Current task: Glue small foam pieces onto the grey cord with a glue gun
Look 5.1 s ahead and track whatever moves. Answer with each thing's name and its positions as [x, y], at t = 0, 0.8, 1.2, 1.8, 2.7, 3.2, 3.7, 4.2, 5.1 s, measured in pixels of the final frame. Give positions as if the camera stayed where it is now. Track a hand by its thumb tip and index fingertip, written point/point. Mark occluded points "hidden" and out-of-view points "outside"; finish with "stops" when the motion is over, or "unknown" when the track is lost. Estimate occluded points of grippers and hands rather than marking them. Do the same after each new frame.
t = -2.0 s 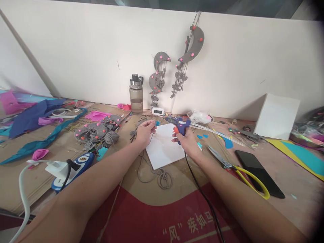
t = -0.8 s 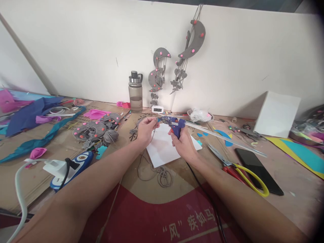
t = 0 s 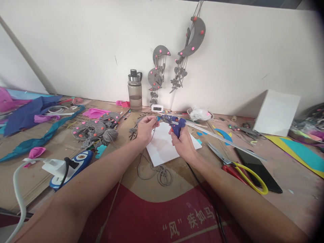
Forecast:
right hand: [172, 132]/[174, 129] [173, 132]/[175, 128] [171, 133]/[173, 129] [172, 132]/[174, 129] [172, 132]/[173, 128] [171, 132]/[173, 129] [171, 133]/[172, 128] [171, 133]/[172, 128] [178, 134]/[181, 140]

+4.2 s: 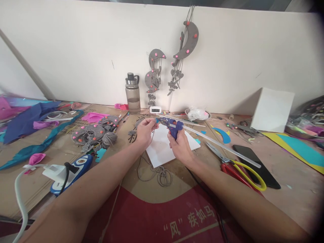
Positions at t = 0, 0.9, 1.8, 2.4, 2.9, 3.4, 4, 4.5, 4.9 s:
grey cord: [151, 171] [152, 171] [153, 165] stops
small blue foam piece: [157, 121] [157, 118] [161, 115] [164, 118] [166, 117] [168, 118] stops
left hand: [157, 119]/[155, 121] [156, 117]/[154, 119] [158, 116]/[159, 115] [163, 118]/[161, 118] [166, 116]/[164, 115] [168, 118]/[167, 118] [167, 116]/[166, 118] [167, 117]/[165, 119] [166, 118]/[165, 120]
right hand: [170, 134]/[170, 129] [177, 135]/[179, 140] [162, 117]/[164, 117] [170, 116]/[170, 120] [171, 115]/[170, 117] [172, 116]/[170, 118] [171, 117]/[171, 118] stops

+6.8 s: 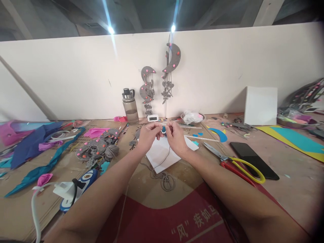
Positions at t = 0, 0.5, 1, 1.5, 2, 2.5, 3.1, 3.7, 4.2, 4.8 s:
blue hot glue gun: [165, 134] [165, 134] [165, 134] [165, 134] [165, 134] [165, 134] [165, 134] [165, 134] [175, 137] [176, 127]
small blue foam piece: [164, 129] [165, 128] [161, 127] [159, 126] [162, 125] [162, 126] [160, 125] [153, 120] [155, 121] [152, 126]
left hand: [163, 127]/[164, 129] [167, 131]/[166, 127] [161, 125]/[161, 128] [158, 124]/[158, 126] [162, 126]/[161, 123] [162, 125]/[162, 126] [159, 124]/[159, 124] [153, 121]/[152, 120] [155, 121]/[154, 122] [153, 126]/[151, 127]
right hand: [167, 126]/[168, 130] [168, 126]/[168, 128] [167, 126]/[166, 125] [165, 129]/[164, 131] [166, 126]/[166, 127] [166, 127]/[166, 127] [165, 126]/[165, 125] [176, 131]/[176, 130] [174, 142]/[177, 141] [173, 136]/[174, 129]

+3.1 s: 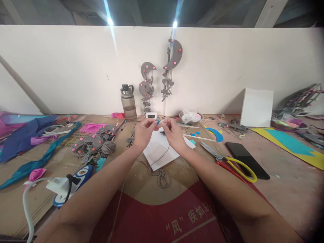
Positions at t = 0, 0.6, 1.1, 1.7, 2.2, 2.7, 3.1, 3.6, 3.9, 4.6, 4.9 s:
blue hot glue gun: [164, 133] [164, 133] [172, 135] [174, 126] [169, 127] [168, 127] [170, 127] [169, 127] [169, 127] [173, 132] [173, 135]
small blue foam piece: [158, 123] [151, 118] [154, 119] [150, 124] [151, 123] [153, 124] [154, 123] [154, 124] [154, 124] [154, 122] [157, 121]
left hand: [158, 121]/[157, 122] [152, 118]/[151, 118] [154, 119]/[153, 119] [151, 123]/[149, 124] [151, 123]/[150, 124] [154, 124]/[152, 124] [154, 123]/[153, 123] [154, 123]/[153, 124] [154, 123]/[153, 124] [154, 122]/[153, 124] [155, 123]/[155, 123]
right hand: [164, 124]/[164, 123] [175, 130]/[174, 128] [171, 140]/[174, 140] [170, 134]/[172, 127] [166, 134]/[167, 129] [165, 135]/[166, 129] [166, 135]/[167, 130] [166, 135]/[167, 130] [166, 135]/[167, 130] [172, 138]/[173, 139] [174, 135]/[178, 138]

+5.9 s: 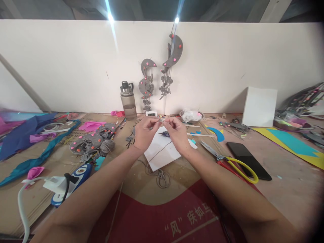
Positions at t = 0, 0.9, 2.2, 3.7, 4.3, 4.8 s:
grey cord: [150, 165] [150, 164] [149, 165] [150, 165] [167, 164] [150, 186]
small blue foam piece: [161, 120] [164, 123] [163, 128] [157, 124] [138, 112] [138, 108]
left hand: [160, 123]/[160, 122] [164, 123]/[164, 123] [163, 127]/[164, 128] [157, 121]/[156, 123] [137, 111]/[136, 112] [135, 106]/[136, 108]
right hand: [165, 123]/[165, 124] [168, 122]/[167, 124] [166, 127]/[166, 128] [164, 126]/[163, 128] [173, 115]/[171, 121] [165, 138]/[164, 150]

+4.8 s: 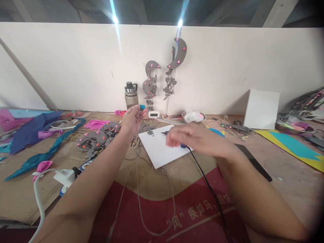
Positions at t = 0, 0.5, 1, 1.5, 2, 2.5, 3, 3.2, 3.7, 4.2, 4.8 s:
blue hot glue gun: [175, 136] [175, 135] [177, 129] [174, 112] [172, 116] [171, 117] [171, 117] [171, 118] [172, 117] [175, 115] [173, 133]
grey cord: [152, 182] [147, 178] stops
small blue foam piece: [142, 107] [150, 111] [151, 113] [150, 112] [151, 112] [153, 113] [152, 112] [153, 113] [152, 111] [151, 111] [156, 116]
left hand: [139, 106]/[141, 107] [149, 109]/[149, 111] [149, 111]/[148, 112] [149, 111]/[148, 113] [151, 111]/[149, 113] [153, 112]/[151, 114] [153, 112]/[150, 114] [153, 112]/[151, 114] [152, 111]/[150, 113] [151, 111]/[149, 113] [158, 118]/[159, 118]
right hand: [169, 135]/[168, 147] [175, 140]/[180, 140] [180, 137]/[180, 136] [170, 122]/[172, 116] [168, 124]/[169, 118] [167, 125]/[169, 116] [168, 125]/[170, 116] [168, 125]/[169, 117] [168, 124]/[170, 115] [172, 123]/[172, 121] [174, 127]/[176, 130]

